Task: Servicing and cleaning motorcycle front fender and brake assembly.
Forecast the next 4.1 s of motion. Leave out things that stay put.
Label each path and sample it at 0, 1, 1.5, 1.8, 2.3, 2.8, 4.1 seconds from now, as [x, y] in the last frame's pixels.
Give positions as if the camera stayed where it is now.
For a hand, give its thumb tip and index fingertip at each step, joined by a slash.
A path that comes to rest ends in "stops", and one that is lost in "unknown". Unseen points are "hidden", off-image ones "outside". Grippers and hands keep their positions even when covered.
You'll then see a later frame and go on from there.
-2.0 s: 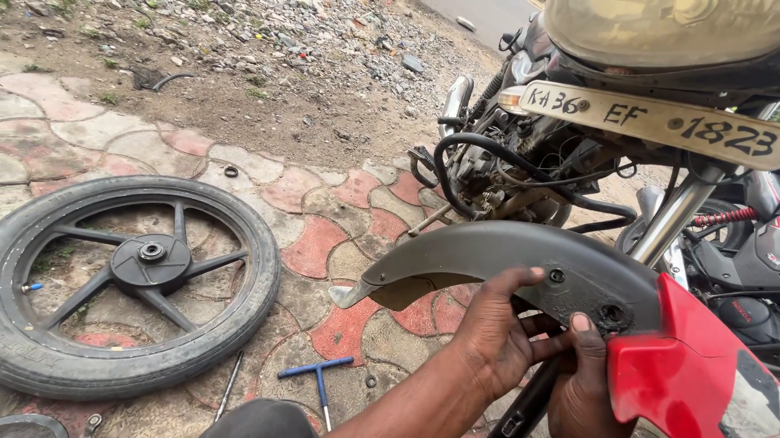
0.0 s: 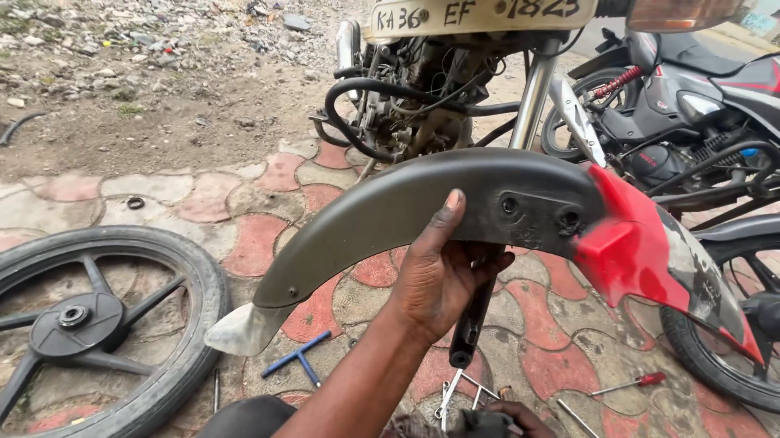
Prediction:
red and black front fender: [524, 213] [546, 193] [471, 194] [486, 196] [542, 209] [501, 192] [514, 206]
dark cleaning rag: hidden [471, 165] [545, 139] [507, 254] [469, 365] [564, 169] [548, 296]
left hand: [457, 200]/[483, 213] [387, 198]/[461, 185] [396, 198]/[468, 187] [404, 203]/[476, 196] [404, 201]/[477, 191] [426, 200]/[481, 197] [418, 207]/[470, 198]

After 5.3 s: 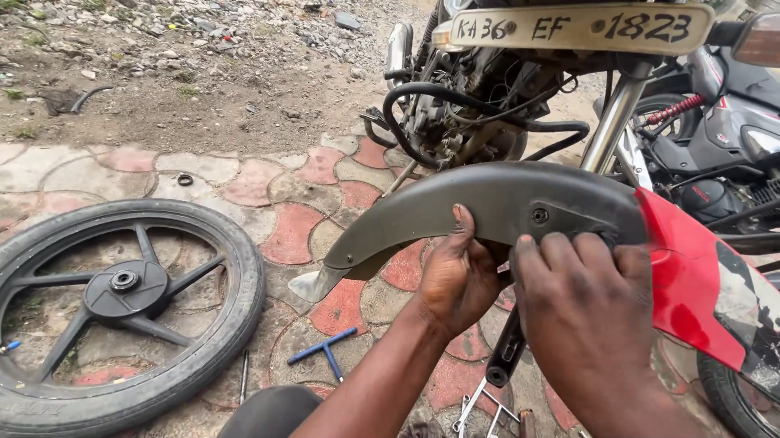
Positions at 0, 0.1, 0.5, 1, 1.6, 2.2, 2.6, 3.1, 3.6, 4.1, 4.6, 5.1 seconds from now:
red and black front fender: [548, 209] [553, 208] [508, 198] [514, 205] [559, 212] [538, 211] [568, 216] [557, 214] [558, 208] [565, 214] stops
dark cleaning rag: [556, 342] [553, 345] [525, 202] [533, 238] [513, 269] [583, 272] [641, 272] [643, 259] [718, 116] [591, 267] [610, 253] [702, 330]
left hand: [455, 207]/[513, 211] [456, 207]/[513, 208] [456, 206]/[514, 204] [470, 213]/[525, 214] [469, 215]/[526, 216] [470, 211]/[522, 215] [487, 218]/[537, 228] [482, 211]/[527, 219] [464, 207]/[513, 209] [481, 211]/[527, 217] [477, 207]/[524, 211] [474, 207]/[521, 209]
right hand: [524, 269]/[531, 248] [543, 290]/[543, 255] [534, 237]/[519, 201] [551, 248]/[535, 218] [534, 273]/[523, 246] [577, 231]/[566, 198] [638, 232]/[599, 198] [645, 230]/[612, 209] [608, 176]/[596, 151] [608, 296]/[600, 263] [625, 272]/[628, 241] [555, 318]/[548, 293]

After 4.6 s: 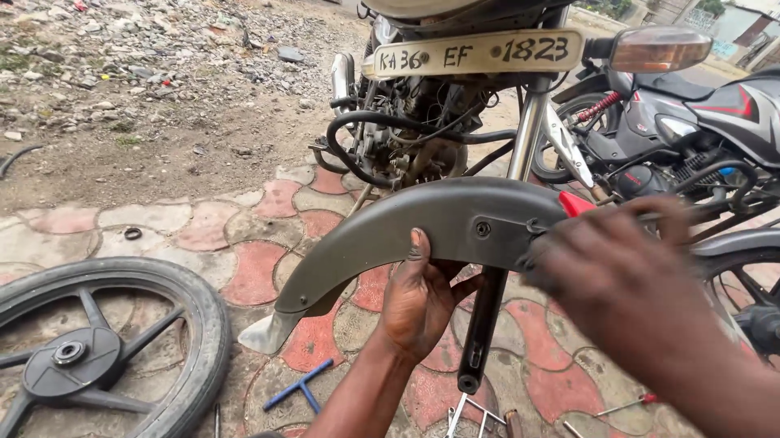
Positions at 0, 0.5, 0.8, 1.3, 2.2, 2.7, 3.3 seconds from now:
red and black front fender: [500, 221] [506, 226] [522, 218] [529, 218] [431, 219] stops
dark cleaning rag: [536, 262] [623, 323] [589, 276] [583, 291] [475, 414] [488, 435] [497, 430]
left hand: [414, 233]/[459, 231] [411, 234]/[456, 229] [408, 234]/[457, 227] [397, 229]/[448, 225] [471, 403]/[473, 405] [487, 395]/[505, 417] [471, 393]/[513, 410]
right hand: [552, 278]/[549, 248] [497, 332]/[486, 309] [490, 284]/[486, 233] [481, 298]/[463, 241] [527, 421]/[497, 401] outside/[500, 420] [528, 418]/[533, 415]

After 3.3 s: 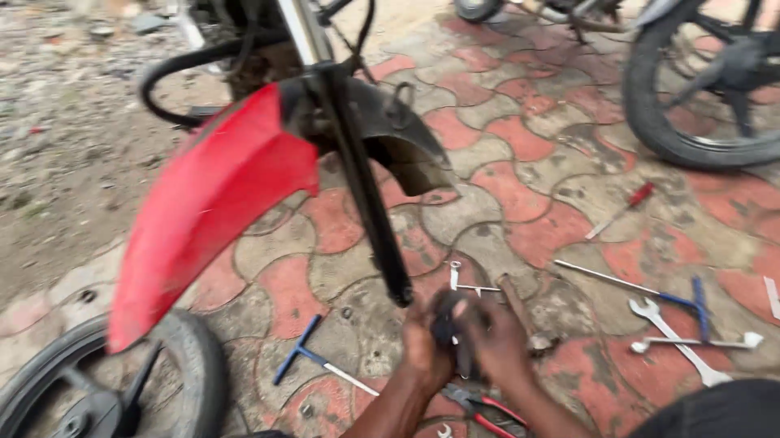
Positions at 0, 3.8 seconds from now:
dark cleaning rag: [451, 320] [599, 321]
left hand: [418, 299]/[462, 294] outside
right hand: [473, 298]/[483, 290] [606, 323]/[602, 291]

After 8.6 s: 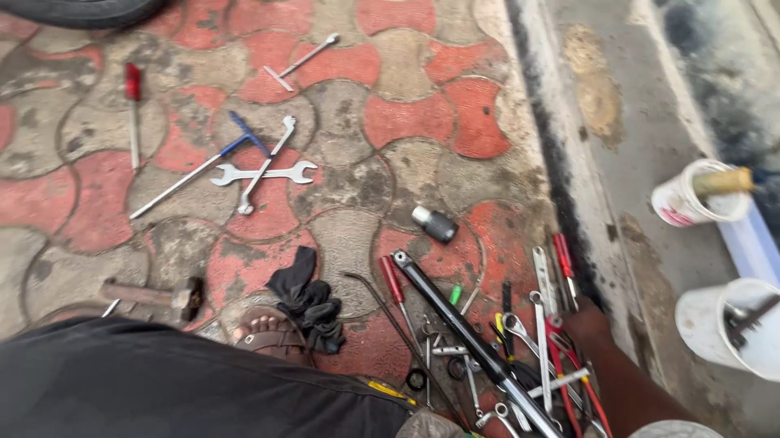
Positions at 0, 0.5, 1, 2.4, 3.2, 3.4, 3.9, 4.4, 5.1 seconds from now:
large red-handled screwdriver: [397, 296] [397, 296] [399, 181] [207, 347] outside outside outside outside outside
right hand: [571, 308]/[579, 301] [406, 297]/[414, 292] [368, 209]/[370, 205] [209, 350]/[183, 335] outside outside outside outside outside

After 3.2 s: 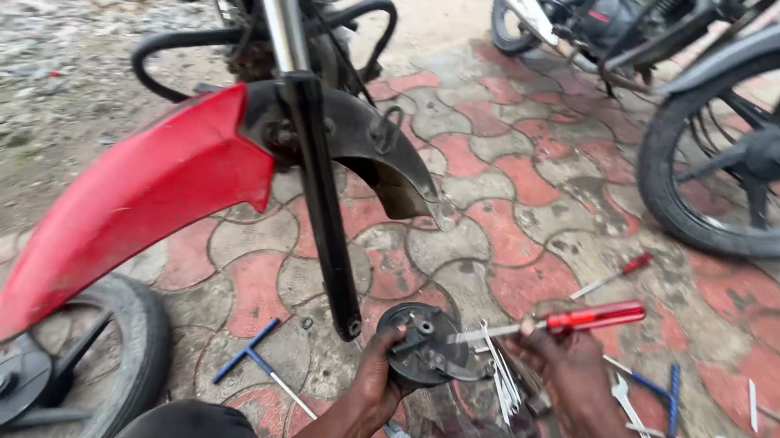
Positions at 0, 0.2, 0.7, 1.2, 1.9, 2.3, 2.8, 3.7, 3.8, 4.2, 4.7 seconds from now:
large red-handled screwdriver: [555, 322] [520, 337] [484, 356] [471, 358] [463, 351] [493, 349] [481, 346] [478, 383] [442, 404] [469, 396] [477, 346]
round black drum brake plate: [418, 344] [426, 333] [407, 341] [411, 343] [410, 332] [410, 328] [406, 341] [398, 338] [394, 340] [402, 348] [410, 336]
left hand: [400, 325]/[418, 329] [407, 323]/[404, 318] [410, 328]/[397, 326] [414, 340]/[395, 319] [397, 322]/[395, 309] [396, 322]/[401, 326] [395, 333]/[403, 331] [377, 320]/[383, 329] [374, 320]/[386, 327] [382, 328]/[389, 335] [397, 342]/[400, 328]
right hand: [542, 315]/[533, 316] [491, 338]/[499, 331] [459, 362]/[465, 355] [448, 365]/[452, 360] [435, 357]/[439, 348] [453, 349]/[457, 350] [435, 359]/[439, 355] [422, 372]/[428, 373] [412, 377]/[419, 376] [409, 378]/[417, 376] [429, 363]/[429, 358]

